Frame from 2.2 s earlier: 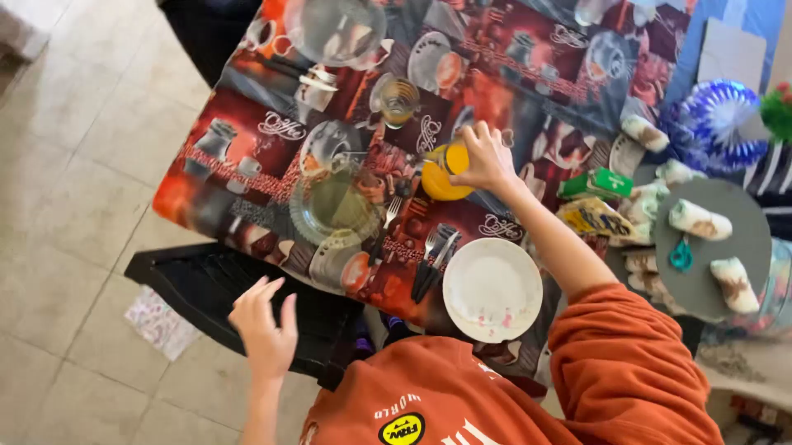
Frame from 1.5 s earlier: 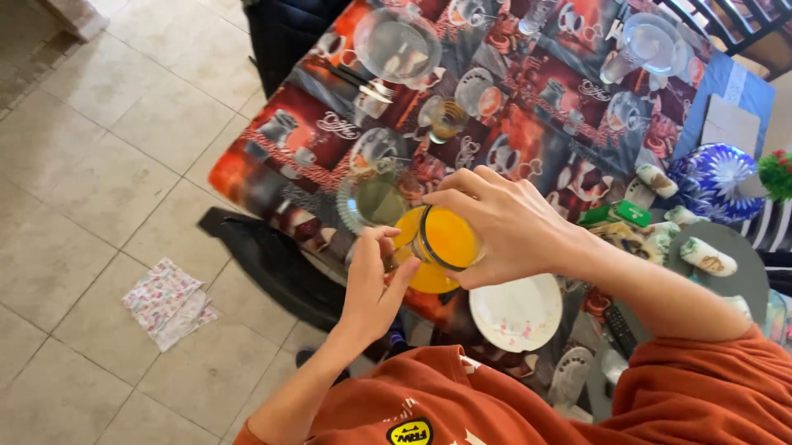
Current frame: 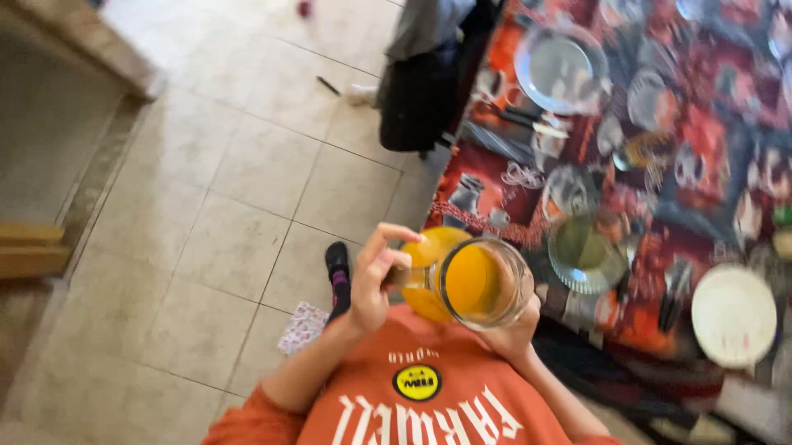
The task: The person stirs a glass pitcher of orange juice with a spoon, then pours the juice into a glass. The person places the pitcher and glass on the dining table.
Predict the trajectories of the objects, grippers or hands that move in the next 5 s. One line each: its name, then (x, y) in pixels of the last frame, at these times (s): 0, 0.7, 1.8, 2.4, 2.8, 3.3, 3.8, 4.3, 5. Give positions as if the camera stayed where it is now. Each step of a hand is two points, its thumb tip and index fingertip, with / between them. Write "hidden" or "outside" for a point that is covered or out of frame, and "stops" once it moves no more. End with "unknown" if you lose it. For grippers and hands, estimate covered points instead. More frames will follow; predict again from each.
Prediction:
glass pitcher of orange juice: (460, 278) (502, 202) (524, 166) (529, 180) stops
black-handled table knife: (532, 126) (532, 126) (532, 126) (532, 126) (554, 123) (534, 112) (567, 126) (607, 125) (568, 137)
left hand: (389, 254)/(417, 239) (488, 154)/(507, 164) (509, 141)/(524, 126) (499, 145)/(534, 132) (511, 133)/(538, 131) (498, 129)/(534, 100) (510, 142)/(565, 119) (537, 144)/(595, 120) (522, 158)/(543, 147)
right hand: (457, 301)/(486, 302) (466, 218)/(499, 228) (504, 176)/(540, 191) (461, 236)/(465, 242) (467, 237)/(467, 240) (527, 243)/(527, 246) (565, 179)/(579, 176) (602, 181)/(600, 176) (550, 167)/(545, 168)

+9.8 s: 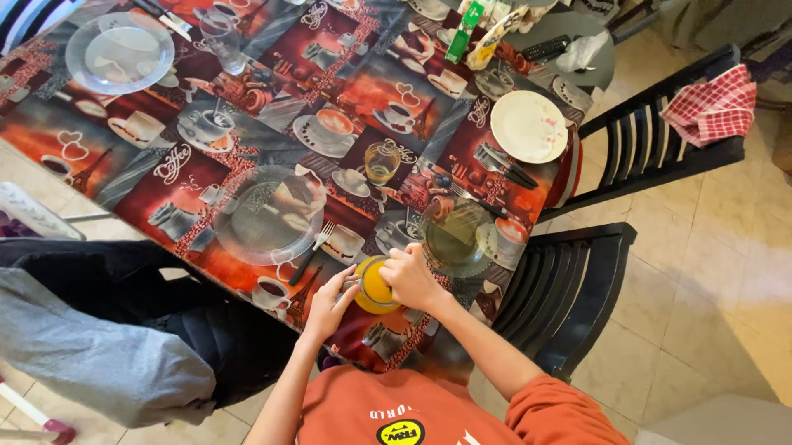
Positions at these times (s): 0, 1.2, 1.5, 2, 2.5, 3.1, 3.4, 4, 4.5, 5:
black-handled table knife: hidden hidden hidden (373, 273) (385, 268) (383, 278) hidden hidden hidden (396, 285)

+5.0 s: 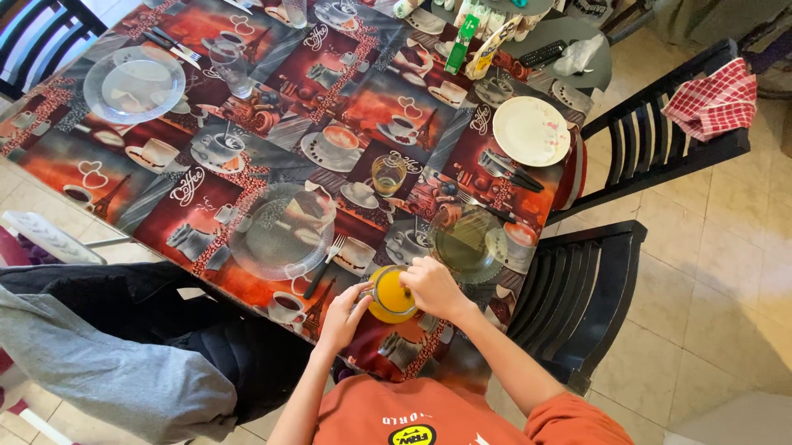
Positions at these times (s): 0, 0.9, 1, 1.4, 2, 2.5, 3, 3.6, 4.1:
black-handled table knife: (407, 290) (396, 292) (395, 292) (398, 297) (386, 279) (399, 299) (396, 290) (391, 279) (403, 294)

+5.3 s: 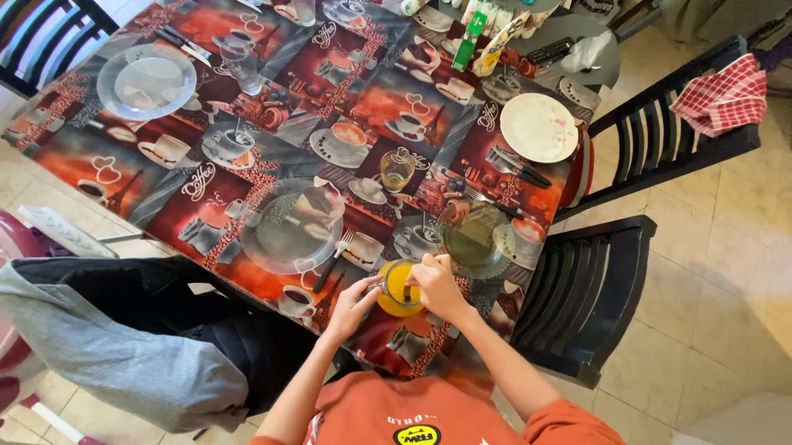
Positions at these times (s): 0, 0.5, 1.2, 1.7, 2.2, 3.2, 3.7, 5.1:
black-handled table knife: (407, 290) (404, 275) (402, 276) (406, 272) (405, 269) (410, 281) (407, 292) (403, 294)

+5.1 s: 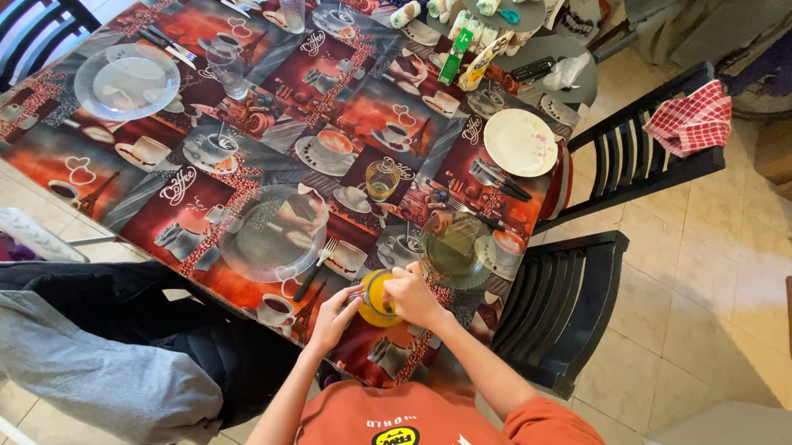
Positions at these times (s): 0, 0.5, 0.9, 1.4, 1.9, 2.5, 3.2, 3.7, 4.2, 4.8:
black-handled table knife: (387, 303) (379, 306) (380, 285) (387, 290) (388, 299) (385, 301) (383, 295) (379, 299) (387, 282) (387, 288)
right hand: (383, 290)/(389, 297) (379, 297)/(386, 300) (386, 280)/(389, 289) (397, 277)/(394, 288) (388, 286)/(393, 292) (384, 290)/(394, 294) (387, 287)/(389, 292) (385, 298)/(386, 300) (391, 279)/(390, 286) (390, 281)/(396, 285)

